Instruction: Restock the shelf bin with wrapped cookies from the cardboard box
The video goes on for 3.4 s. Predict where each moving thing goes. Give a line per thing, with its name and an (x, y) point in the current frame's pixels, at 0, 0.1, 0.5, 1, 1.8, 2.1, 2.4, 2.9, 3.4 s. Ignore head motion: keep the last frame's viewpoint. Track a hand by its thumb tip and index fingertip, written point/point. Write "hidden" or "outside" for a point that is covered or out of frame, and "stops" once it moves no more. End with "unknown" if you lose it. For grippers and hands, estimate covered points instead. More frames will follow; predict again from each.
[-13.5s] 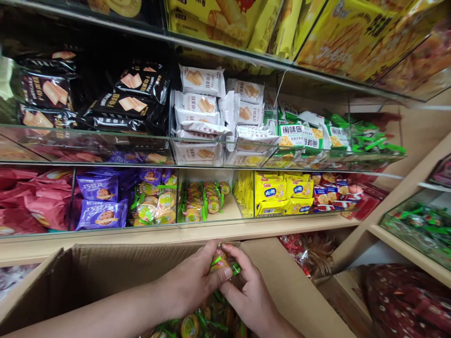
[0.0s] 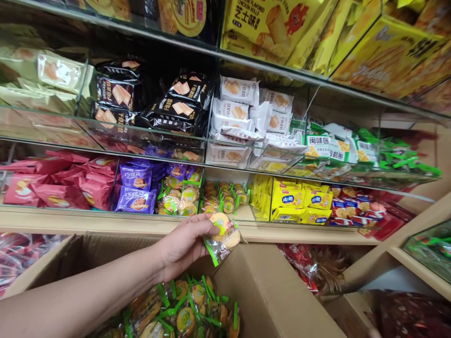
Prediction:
green-edged wrapped cookie: (229, 240) (231, 240) (248, 255) (235, 259) (250, 240) hidden hidden hidden (245, 204)
green-edged wrapped cookie: (219, 225) (219, 225) (225, 242) (227, 245) (227, 244) (227, 252) (229, 263) (226, 241) (232, 242)
left hand: (222, 233)/(228, 224) (223, 234)/(227, 224) (234, 246)/(231, 238) (237, 243)/(235, 232) (238, 253)/(229, 235) (237, 258)/(233, 243) (238, 267)/(236, 251) (233, 241)/(231, 232) (237, 243)/(236, 233)

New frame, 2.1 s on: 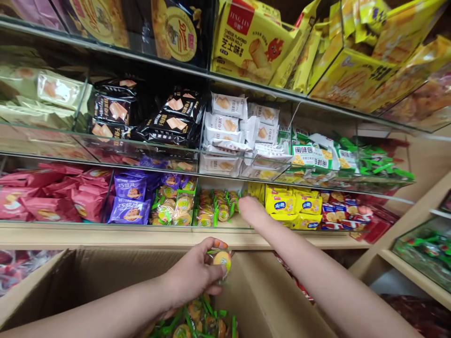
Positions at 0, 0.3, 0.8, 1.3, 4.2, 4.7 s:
green-edged wrapped cookie: (222, 262) (224, 273) (221, 250) (226, 251) hidden hidden
left hand: (232, 267)/(227, 252) (232, 277)/(231, 261) (227, 250)/(225, 241) (230, 252)/(231, 241) unknown
right hand: (244, 206)/(243, 207) (234, 209)/(237, 206) (236, 210)/(237, 209) (228, 254)/(226, 249) (222, 236)/(227, 240) unknown

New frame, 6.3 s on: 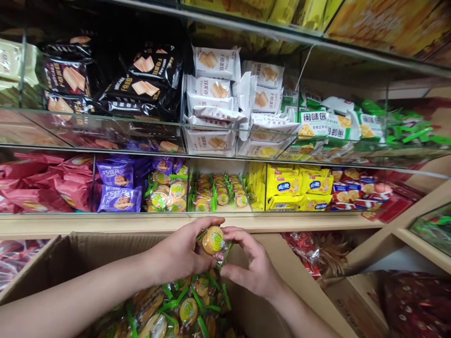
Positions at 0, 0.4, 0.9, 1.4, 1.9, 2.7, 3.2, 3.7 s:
handful of green-edged wrapped cookies: (214, 243) (226, 232) (220, 239) (218, 242) (225, 228) (222, 252) (225, 244) (221, 255)
left hand: (218, 264)/(224, 222) (218, 255)/(218, 208) (214, 240)/(212, 215) (216, 235)/(213, 217) (218, 231)/(212, 212) (222, 238)/(220, 222) (219, 238)/(215, 230) (221, 252)/(218, 241)
right hand: (224, 267)/(225, 241) (239, 236)/(247, 218) (237, 252)/(234, 228) (235, 252)/(227, 232) (237, 237)/(241, 221) (235, 242)/(228, 238) (227, 256)/(225, 232) (224, 277)/(218, 244)

